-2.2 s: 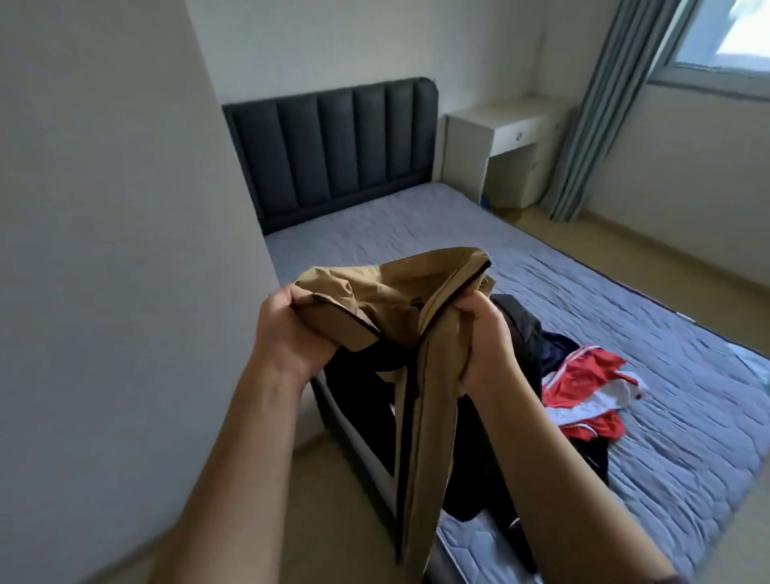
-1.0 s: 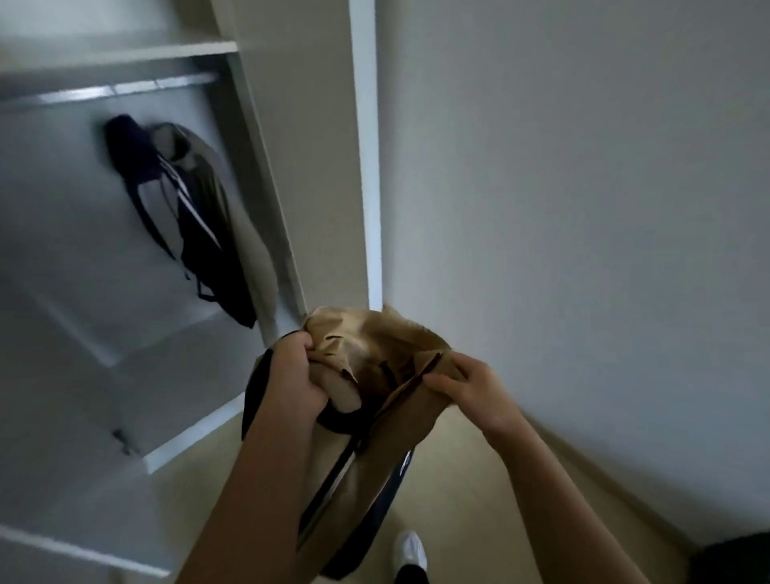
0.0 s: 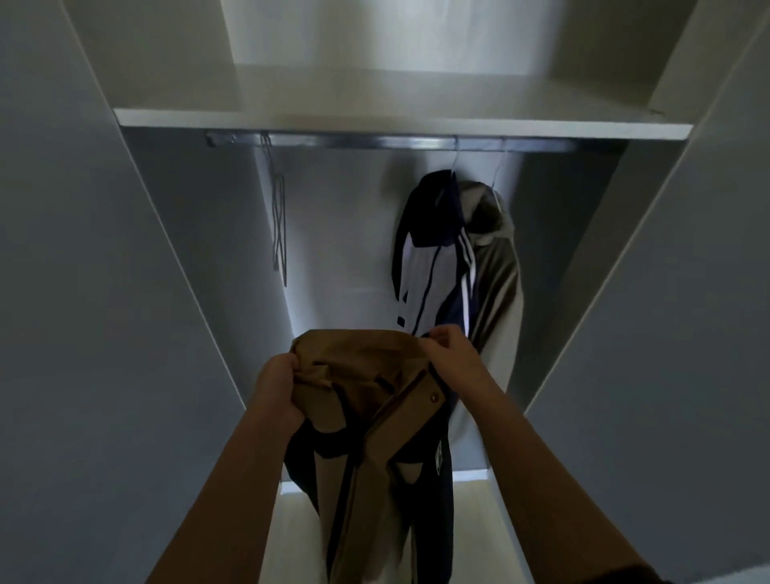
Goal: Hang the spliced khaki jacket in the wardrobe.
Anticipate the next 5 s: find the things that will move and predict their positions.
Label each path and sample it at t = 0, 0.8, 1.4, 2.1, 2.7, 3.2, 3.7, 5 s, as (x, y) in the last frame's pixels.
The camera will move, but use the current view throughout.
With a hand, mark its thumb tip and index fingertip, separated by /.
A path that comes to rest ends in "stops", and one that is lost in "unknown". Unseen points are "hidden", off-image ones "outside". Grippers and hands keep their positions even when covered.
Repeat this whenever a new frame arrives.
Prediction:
khaki and black spliced jacket: (367, 440) (287, 353) (303, 350) (341, 390) (439, 480) (516, 554) (517, 545) (540, 565)
pale pink wire hanger: (279, 219) (279, 218) (302, 199) (440, 237) (655, 342) (612, 418) (581, 452) (592, 503)
left hand: (302, 366)/(310, 366) (236, 307)/(250, 314) (254, 305)/(263, 313) (306, 312)/(309, 318) (405, 348)/(412, 349) (445, 339)/(466, 354) (431, 313)/(455, 331) (449, 285)/(459, 291)
right hand: (419, 337)/(426, 329) (277, 259)/(278, 257) (324, 225)/(314, 230) (431, 317)/(430, 332) (699, 338)/(676, 382) (658, 435)/(675, 505) (635, 488)/(638, 546) (597, 530)/(584, 479)

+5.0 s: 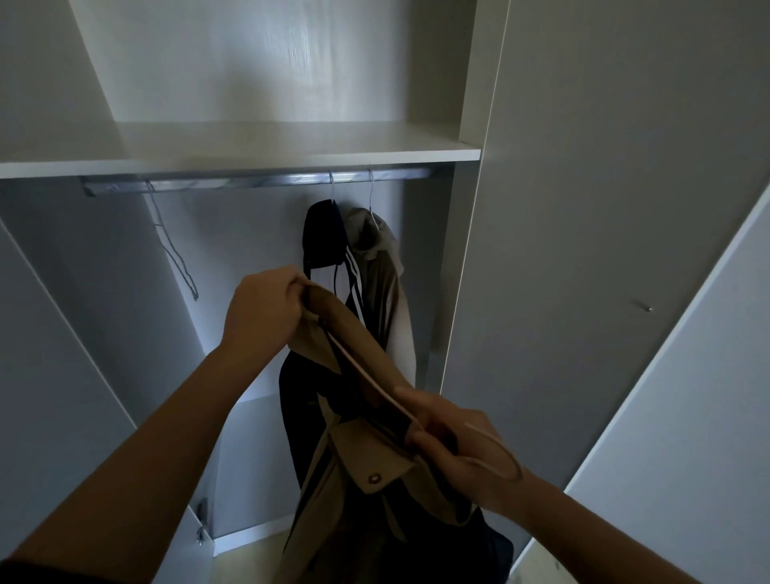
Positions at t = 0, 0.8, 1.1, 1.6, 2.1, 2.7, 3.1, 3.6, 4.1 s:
khaki and black spliced jacket: (373, 470) (370, 448) (388, 454) (428, 472) (413, 455) (392, 438) (426, 455) (423, 440) (426, 442)
pale pink wire hanger: (399, 409) (439, 453) (497, 501) (495, 426) (487, 400) (455, 345) (476, 306) (474, 309) (442, 319)
left hand: (290, 274)/(304, 280) (331, 264)/(343, 276) (334, 271)/(347, 283) (400, 354)/(396, 354) (376, 313)/(367, 328) (351, 288)/(344, 306) (394, 314)/(399, 317) (351, 321)/(368, 318) (367, 306)/(363, 314)
right hand: (409, 431)/(392, 393) (356, 332)/(361, 351) (374, 377)/(374, 386) (408, 375)/(399, 377) (488, 398)/(467, 396) (448, 339)/(421, 348) (430, 343)/(421, 331) (428, 337)/(429, 343) (410, 332)/(410, 348)

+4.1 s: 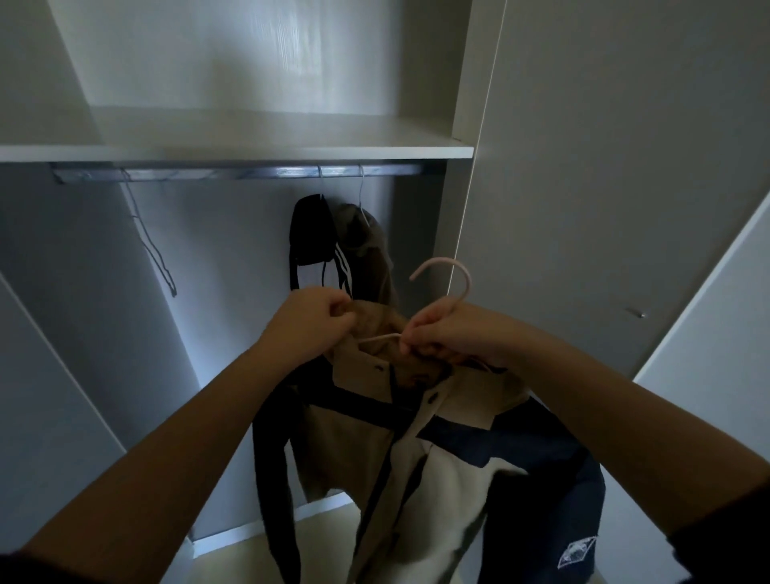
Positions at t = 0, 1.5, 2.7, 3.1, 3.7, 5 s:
khaki and black spliced jacket: (415, 452) (292, 348) (267, 274) (273, 281) (264, 292) (276, 296)
pale pink wire hanger: (433, 323) (281, 252) (267, 188) (269, 204) stops
left hand: (355, 308)/(351, 316) (230, 276)/(236, 276) (220, 221)/(225, 225) (229, 235)/(231, 236) (231, 242)/(236, 244) (256, 273)/(260, 280)
right hand: (401, 337)/(400, 354) (275, 260)/(278, 273) (257, 196)/(259, 205) (269, 208)/(275, 200) (261, 262)/(268, 256) (266, 263)/(262, 264)

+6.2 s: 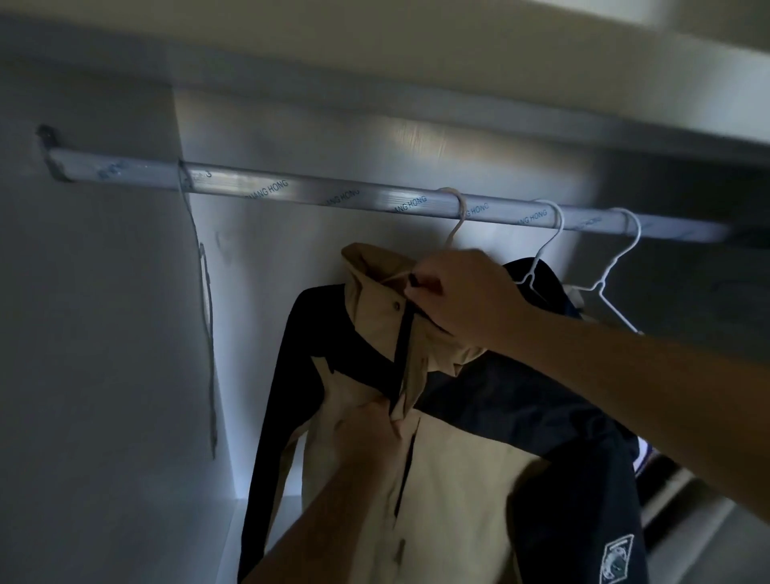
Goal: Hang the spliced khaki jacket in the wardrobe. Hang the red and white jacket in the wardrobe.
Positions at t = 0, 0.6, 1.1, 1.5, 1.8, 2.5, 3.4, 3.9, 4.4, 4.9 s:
khaki and black spliced jacket: (439, 440) (452, 441) (436, 436) (425, 431) (420, 433) (525, 570) hidden hidden hidden hidden
left hand: (394, 403)/(393, 410) (473, 307)/(460, 313) (470, 278)/(472, 295) (458, 304)/(443, 309) (460, 314)/(448, 330) (508, 396)/(521, 371) unknown
right hand: (408, 282)/(414, 287) (504, 370)/(517, 387) (501, 412)/(496, 412) (476, 477)/(494, 489) (461, 493)/(479, 511) outside/(652, 575) unknown

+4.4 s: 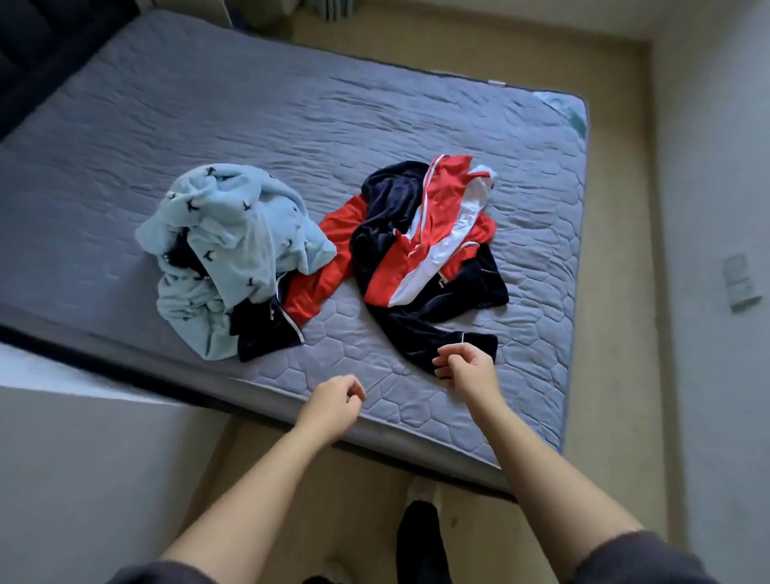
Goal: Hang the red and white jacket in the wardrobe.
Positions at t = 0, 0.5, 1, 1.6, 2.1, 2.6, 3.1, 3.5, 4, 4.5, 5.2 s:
red and white jacket: (436, 229) (436, 229) (438, 244) (488, 167) (542, 153) (528, 68) outside (519, 34) (495, 97) (562, 87) (450, 263)
left hand: (352, 397)/(364, 399) (377, 311)/(375, 297) (411, 312)/(407, 313) (459, 79)/(455, 16) unknown
right hand: (455, 365)/(437, 357) (419, 330)/(414, 318) (418, 282)/(415, 289) (551, 12)/(543, 24) unknown

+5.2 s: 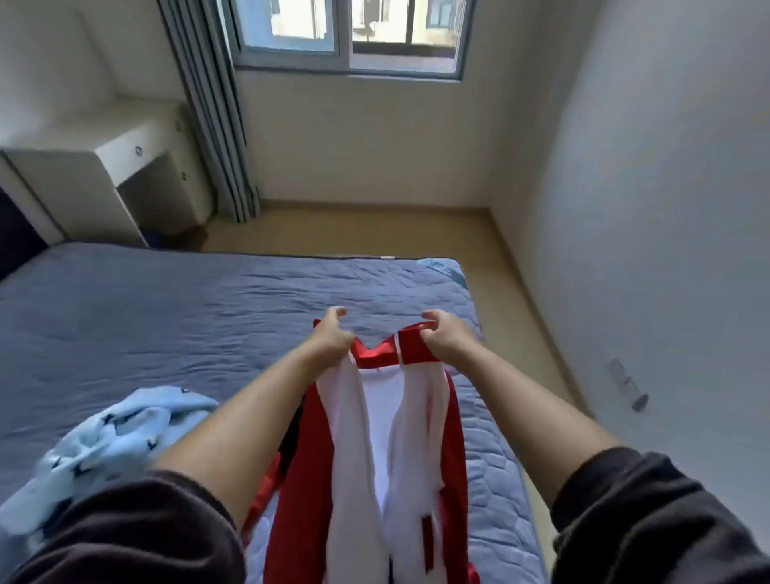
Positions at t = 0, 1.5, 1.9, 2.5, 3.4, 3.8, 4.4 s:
red and white jacket: (379, 464) (378, 493) (381, 500) stops
left hand: (342, 337)/(344, 315) (359, 561)/(362, 567) (374, 583)/outside (372, 572)/(369, 574) (375, 571)/(376, 576) (376, 572)/(377, 578) (376, 579)/outside
right hand: (427, 331)/(421, 318) (435, 555)/(425, 552) (396, 572)/outside outside/(392, 583) outside outside outside

